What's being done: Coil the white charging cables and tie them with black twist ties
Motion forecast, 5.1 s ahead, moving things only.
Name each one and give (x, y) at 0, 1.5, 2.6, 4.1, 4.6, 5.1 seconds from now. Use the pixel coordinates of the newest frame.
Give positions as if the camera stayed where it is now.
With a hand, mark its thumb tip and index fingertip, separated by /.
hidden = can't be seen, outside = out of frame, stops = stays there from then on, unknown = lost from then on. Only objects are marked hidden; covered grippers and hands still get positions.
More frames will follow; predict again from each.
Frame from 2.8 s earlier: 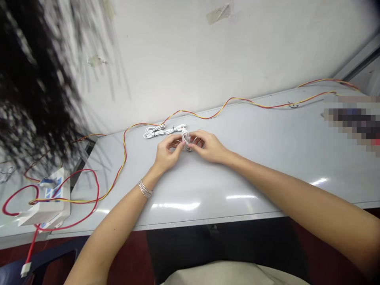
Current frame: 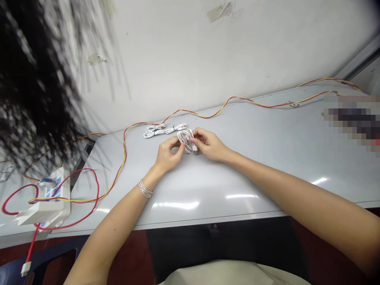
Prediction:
white charging cable: (187, 140) (187, 141) (189, 144) (176, 135) (178, 137) (183, 139)
black twist tie: hidden hidden hidden (185, 144) (190, 144) (194, 136)
left hand: (187, 143)/(189, 140) (190, 145)/(190, 136) (192, 148)/(194, 152) (179, 137)/(180, 141) (183, 138)/(182, 139) (187, 141)/(189, 138)
right hand: (190, 139)/(191, 141) (191, 145)/(186, 142) (187, 147)/(183, 136) (195, 139)/(189, 131) (200, 143)/(195, 146) (194, 140)/(191, 136)

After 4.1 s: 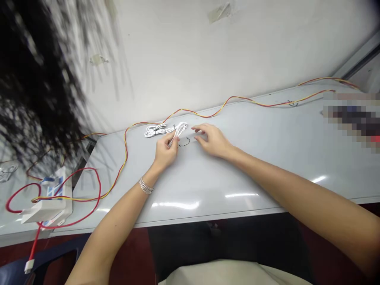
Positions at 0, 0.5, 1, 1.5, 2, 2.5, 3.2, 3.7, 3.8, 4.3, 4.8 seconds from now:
white charging cable: (176, 135) (178, 136) (184, 138) (185, 136) (186, 136) (185, 136) (187, 139) (189, 140) (188, 140) (187, 141) (184, 141)
black twist tie: (186, 143) (190, 143) (195, 135) (194, 132) (194, 132) (192, 134) (186, 138) (187, 140) (186, 140) stops
left hand: (179, 136)/(181, 140) (184, 137)/(183, 139) (188, 140)/(189, 137) (188, 142)/(190, 137) (188, 143)/(189, 140) (189, 140)/(181, 138) (191, 143)/(184, 144) (191, 143)/(181, 145) (190, 143)/(182, 146) (187, 145)/(185, 146) (183, 144)/(183, 144)
right hand: (195, 138)/(190, 130) (200, 142)/(196, 145) (194, 139)/(192, 135) (190, 140)/(191, 128) (190, 139)/(191, 128) (190, 141)/(189, 133) (185, 141)/(188, 141) (184, 142)/(188, 141) (185, 142)/(188, 141) (186, 146)/(186, 139) (188, 146)/(194, 139)

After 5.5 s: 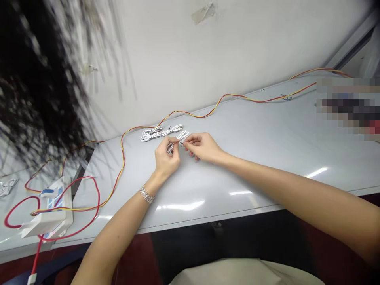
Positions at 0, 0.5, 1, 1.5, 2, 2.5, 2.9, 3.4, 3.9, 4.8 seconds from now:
left hand: (179, 145)/(179, 143) (181, 142)/(178, 137) (182, 143)/(183, 136) (183, 143)/(183, 137) stops
right hand: (182, 146)/(184, 147) (182, 143)/(184, 144) (182, 142)/(185, 148) (184, 147)/(185, 147) (185, 147)/(185, 145) (189, 144)/(185, 145) (181, 143)/(188, 149) (186, 146)/(186, 146) (188, 142)/(184, 143) (189, 141)/(186, 143)

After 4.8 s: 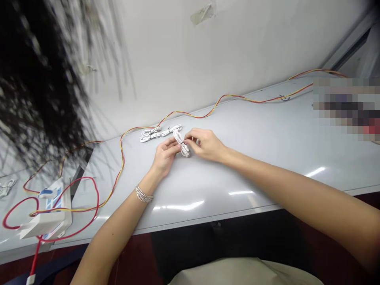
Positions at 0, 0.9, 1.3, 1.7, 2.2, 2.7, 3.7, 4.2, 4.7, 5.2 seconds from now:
white charging cable: (181, 144) (180, 152) (171, 145) (157, 141) (149, 143) stops
white charging cable: (169, 130) (169, 130) (169, 130) (169, 130) (179, 136) (179, 144) (183, 141) (184, 144) (184, 146) (184, 142)
black twist tie: (182, 142) (183, 147) hidden hidden hidden hidden (151, 144) stops
black twist tie: (169, 130) (169, 130) (169, 130) (169, 130) (179, 135) (179, 142) stops
left hand: (183, 145)/(182, 139) (186, 149)/(185, 147) (168, 144)/(175, 141) (166, 140)/(167, 129) (171, 142)/(177, 131) (176, 141)/(171, 131) (182, 144)/(181, 149) (177, 146)/(178, 146) (170, 145)/(179, 142) (171, 146)/(179, 146)
right hand: (188, 141)/(185, 144) (186, 152)/(186, 151) (183, 143)/(185, 144) (182, 144)/(185, 145) (186, 138)/(188, 131) (183, 150)/(180, 142) (184, 147)/(186, 141) (177, 150)/(183, 151) (178, 146)/(180, 150) (175, 150)/(181, 145)

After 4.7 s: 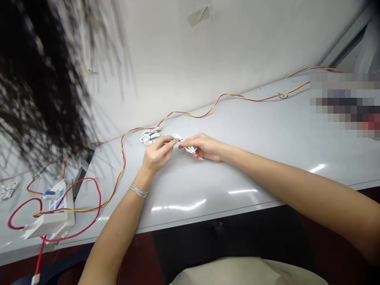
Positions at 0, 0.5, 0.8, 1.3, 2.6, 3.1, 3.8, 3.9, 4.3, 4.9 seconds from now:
white charging cable: (184, 144) (184, 141) (184, 138) (182, 138) (181, 141) (182, 140) (187, 135) stops
black twist tie: (180, 141) (180, 140) (181, 138) (180, 140) (178, 140) (171, 134) (179, 142) (179, 141) (181, 143) (178, 137)
left hand: (171, 144)/(180, 141) (171, 145)/(179, 145) (176, 144)/(178, 141) (177, 143)/(175, 145) (177, 141)/(177, 140) (164, 139)/(170, 140) (175, 140)/(176, 140) (176, 141)/(178, 140) (178, 142)/(180, 141) (178, 140)/(176, 138)
right hand: (178, 145)/(181, 149) (176, 149)/(182, 144) (177, 152)/(183, 139) (178, 155)/(183, 143) (177, 144)/(177, 148) (180, 147)/(181, 145) (184, 141)/(186, 139) stops

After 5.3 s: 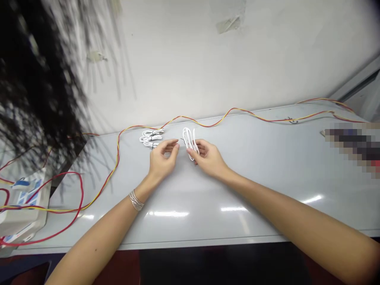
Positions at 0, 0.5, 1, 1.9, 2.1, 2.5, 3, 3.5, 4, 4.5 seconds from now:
white charging cable: (191, 143) (184, 147) (170, 141) (176, 144) (183, 147) (185, 146) (186, 150) (185, 150) (187, 164) (185, 157)
black twist tie: (182, 141) (182, 141) (183, 142) (184, 148) (184, 152) (183, 152) (181, 146) (180, 154) hidden hidden
left hand: (180, 146)/(179, 142) (188, 151)/(189, 158) (176, 140)/(178, 146) (183, 144)/(182, 150) (186, 149)/(182, 157) (188, 151)/(186, 159) (187, 148)/(186, 159) (182, 149)/(185, 153) (189, 161)/(193, 163) (186, 156)/(186, 154)
right hand: (187, 150)/(188, 147) (188, 157)/(180, 156) (194, 151)/(186, 138) (190, 152)/(188, 155) (187, 154)/(186, 159) (187, 153)/(187, 155) (185, 155)/(189, 153) (185, 156)/(185, 156) (189, 157)/(187, 156) (184, 160)/(186, 152)

